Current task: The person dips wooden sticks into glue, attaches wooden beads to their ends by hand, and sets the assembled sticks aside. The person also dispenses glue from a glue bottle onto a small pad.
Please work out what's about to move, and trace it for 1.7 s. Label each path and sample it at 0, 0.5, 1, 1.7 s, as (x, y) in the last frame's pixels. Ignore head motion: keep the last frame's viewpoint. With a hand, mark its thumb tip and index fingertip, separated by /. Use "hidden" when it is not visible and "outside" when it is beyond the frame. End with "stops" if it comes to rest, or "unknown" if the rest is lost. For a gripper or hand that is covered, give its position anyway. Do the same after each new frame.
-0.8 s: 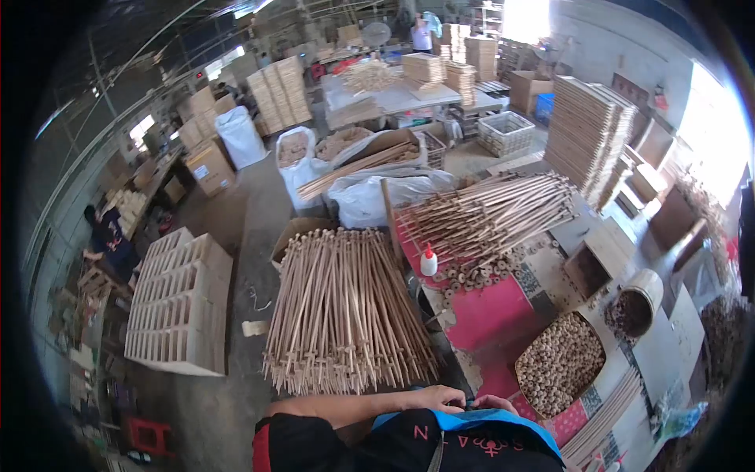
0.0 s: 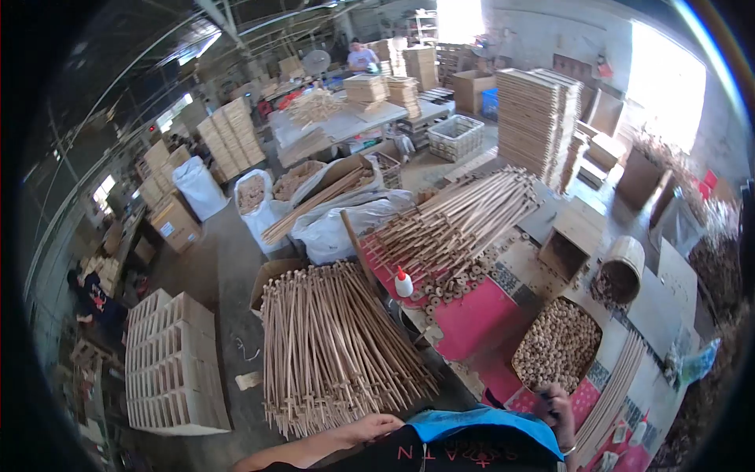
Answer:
black mesh waist pouch with straps: (544, 408) (593, 465) (588, 431) (605, 328)
left hand: (399, 424)/(406, 427) (510, 464)/(542, 455) (607, 434)/(576, 471) (597, 268)/(602, 289)
right hand: (549, 401)/(548, 397) (663, 441)/(675, 424) (613, 410)/(617, 397) (612, 350)/(603, 348)

